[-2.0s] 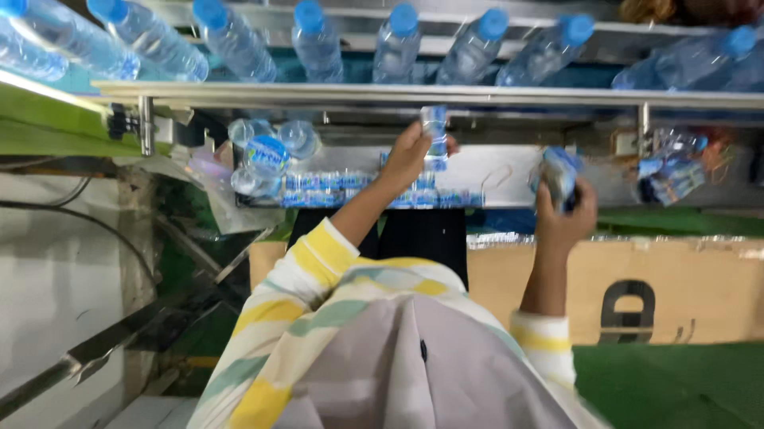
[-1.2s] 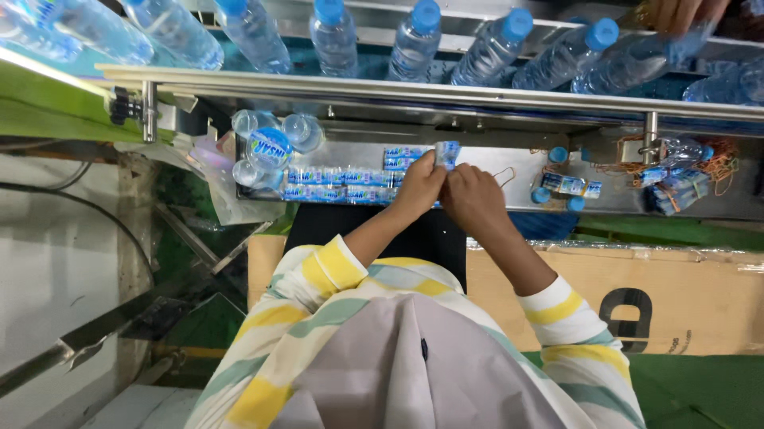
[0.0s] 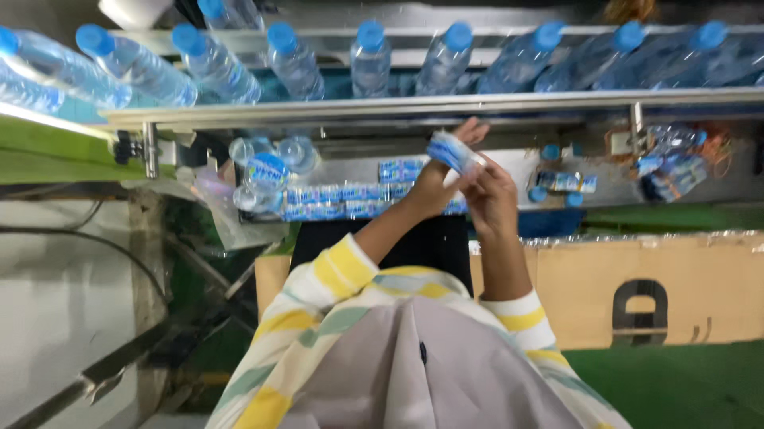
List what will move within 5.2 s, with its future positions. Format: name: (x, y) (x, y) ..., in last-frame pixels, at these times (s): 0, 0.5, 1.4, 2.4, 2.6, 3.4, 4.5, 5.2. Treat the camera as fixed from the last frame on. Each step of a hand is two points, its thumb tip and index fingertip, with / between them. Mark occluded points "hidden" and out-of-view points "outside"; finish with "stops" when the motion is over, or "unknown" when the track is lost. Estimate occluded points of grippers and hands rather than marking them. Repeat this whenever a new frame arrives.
stack of blue bottle labels: (454, 155) (441, 160) (419, 150) (410, 157) (410, 155) (389, 167) (381, 173) (376, 195)
water bottle with blue cap: hidden hidden hidden hidden hidden hidden (474, 66) (496, 7)
left hand: (476, 177)/(473, 123) (466, 168)/(454, 182) (437, 139)/(444, 137) (423, 153)/(431, 150) (427, 145)/(433, 145) (398, 156)/(412, 154) (393, 146)/(407, 164) (391, 170)/(404, 186)
right hand: (476, 166)/(477, 159) (456, 181)/(463, 163) (499, 72)/(580, 6) (541, 62)/(612, 8) (548, 64)/(645, 17) (434, 49)/(452, 13) (398, 38)/(406, 38) outside

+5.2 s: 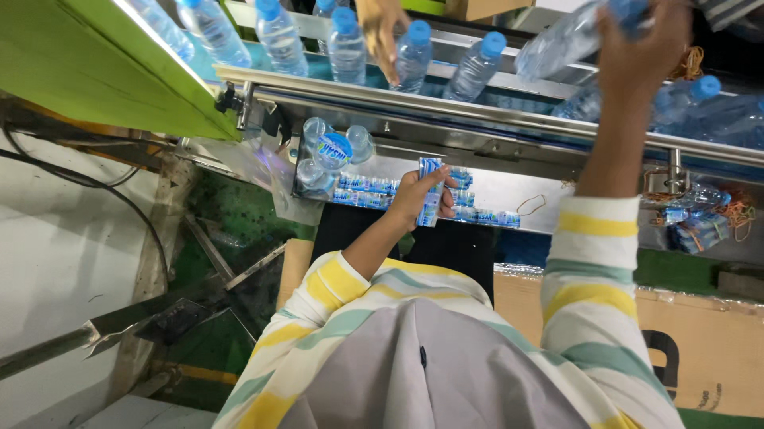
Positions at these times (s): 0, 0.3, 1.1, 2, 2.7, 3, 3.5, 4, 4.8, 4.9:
stack of blue bottle labels: (429, 191) (424, 197) (422, 206) (426, 203) (441, 209) (441, 204) (443, 200) (438, 200) stops
water bottle with blue cap: (575, 38) (508, 34) (358, 24) stops
left hand: (448, 169)/(455, 187) (439, 168)/(448, 185) (435, 181)/(444, 199) (440, 181)/(447, 197) (461, 192)/(443, 203) (461, 180)/(462, 196) (461, 191)/(464, 191) (456, 175)/(460, 192) (455, 181)/(445, 187) (454, 176)/(448, 187)

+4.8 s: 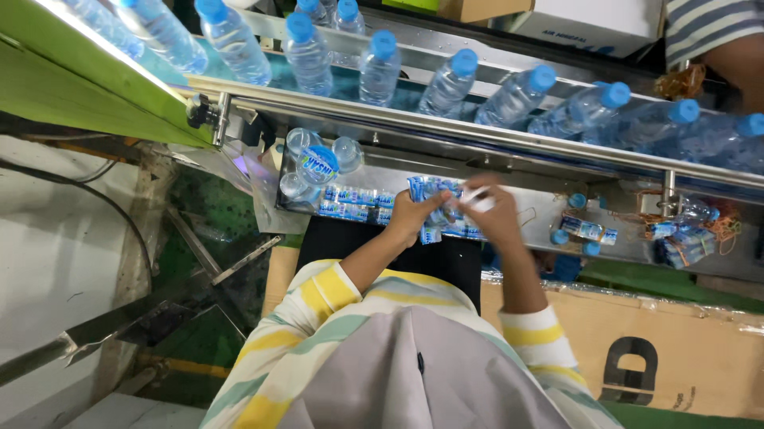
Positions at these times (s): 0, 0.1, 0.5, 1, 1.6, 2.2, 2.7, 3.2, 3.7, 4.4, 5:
stack of blue bottle labels: (429, 212) (427, 209) (423, 216) (423, 203) (418, 214) (415, 202) (408, 210) (412, 203) (409, 204) (404, 196) (399, 207)
single blue label sleeve: (451, 207) (447, 202) (516, 58) hidden hidden hidden hidden hidden hidden hidden hidden
left hand: (449, 192)/(438, 196) (448, 188)/(441, 197) (435, 200)/(442, 206) (439, 190)/(426, 197) (431, 198)/(437, 206) (433, 180)/(425, 190) (417, 194)/(428, 201) (429, 184)/(426, 189) (415, 174)/(426, 191) (416, 177)/(417, 179) (411, 179)/(418, 194)
right hand: (462, 194)/(473, 180) (452, 195)/(459, 191) (518, 69)/(527, 70) (524, 124)/(580, 109) (486, 68)/(493, 67) (445, 185)/(456, 173) (447, 57)/(452, 51) (465, 98)/(535, 60) (450, 115)/(453, 115) (447, 124)/(483, 98) (391, 56)/(397, 60)

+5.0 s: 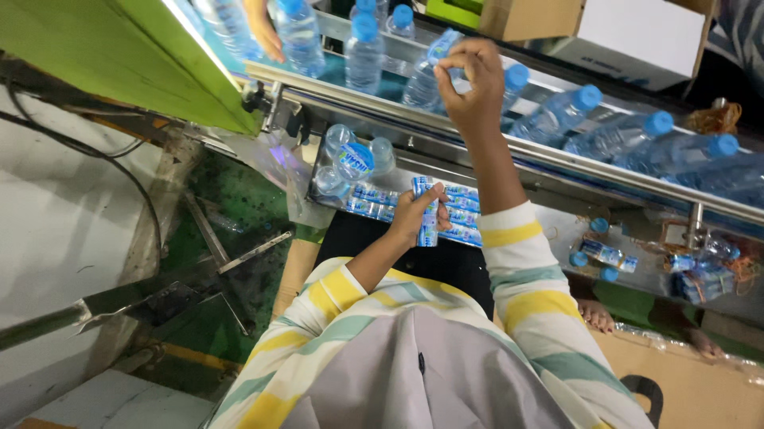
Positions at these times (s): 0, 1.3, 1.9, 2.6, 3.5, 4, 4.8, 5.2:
stack of blue bottle labels: (426, 212) (372, 147) (365, 148) (377, 145) (370, 149) (370, 149) (378, 154) (375, 147)
water bottle with blue cap: hidden hidden hidden hidden hidden hidden (518, 23) (527, 62)
left hand: (441, 186)/(445, 201) (395, 130)/(393, 145) (376, 138)/(382, 141) (402, 141)/(391, 145) (385, 132)/(389, 144) (382, 132)/(389, 145) (393, 149)/(400, 150) (389, 143)/(400, 138)
right hand: (441, 65)/(447, 69) (413, 127)/(421, 126) (392, 74)/(430, 11) (401, 146)/(403, 141) (409, 68)/(441, 16) (436, 63)/(476, 35) outside (519, 62)/(548, 59)

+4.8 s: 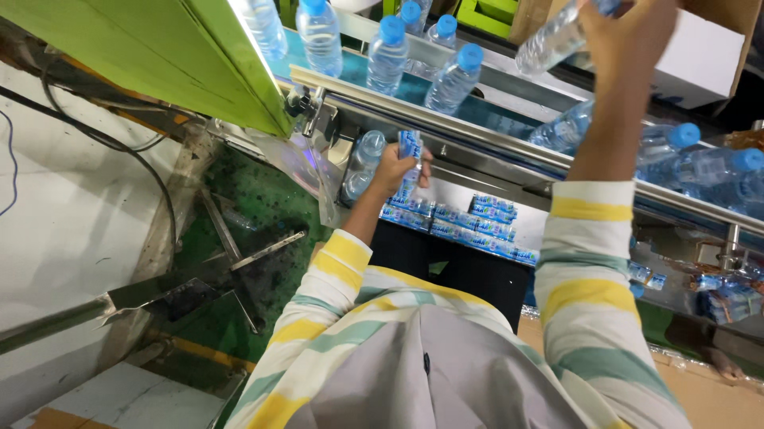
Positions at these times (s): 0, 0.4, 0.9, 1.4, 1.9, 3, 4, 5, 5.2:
water bottle with blue cap: (561, 36) (559, 74) stops
right hand: (585, 2)/outside (551, 73)/(581, 72) (492, 137)/(498, 134) (538, 104)/(539, 107) (545, 111)/(620, 76) (552, 96)/(566, 102) (443, 154)/(446, 152) (438, 171)/(453, 158) (435, 156)/(440, 154)

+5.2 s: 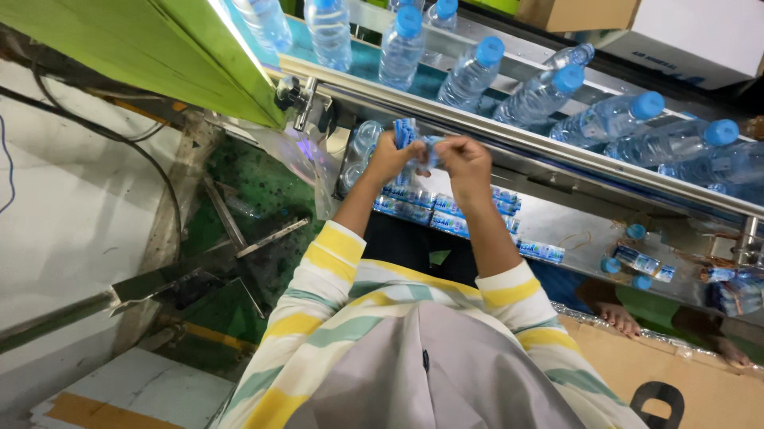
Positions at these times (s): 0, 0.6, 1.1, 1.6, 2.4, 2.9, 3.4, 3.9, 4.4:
water bottle with blue cap: hidden hidden hidden hidden (565, 106) (478, 63) (499, 47) (518, 32) (518, 32)
left hand: (435, 147)/(424, 154) (429, 148)/(439, 139) (433, 150)/(411, 154) (428, 149)/(429, 156) (432, 150)/(424, 155) (433, 146)/(418, 153) stops
right hand: (434, 146)/(439, 144) (515, 95)/(580, 53) (484, 144)/(523, 139) (521, 75)/(523, 73) (470, 120)/(482, 113) (487, 46)/(503, 21) unknown

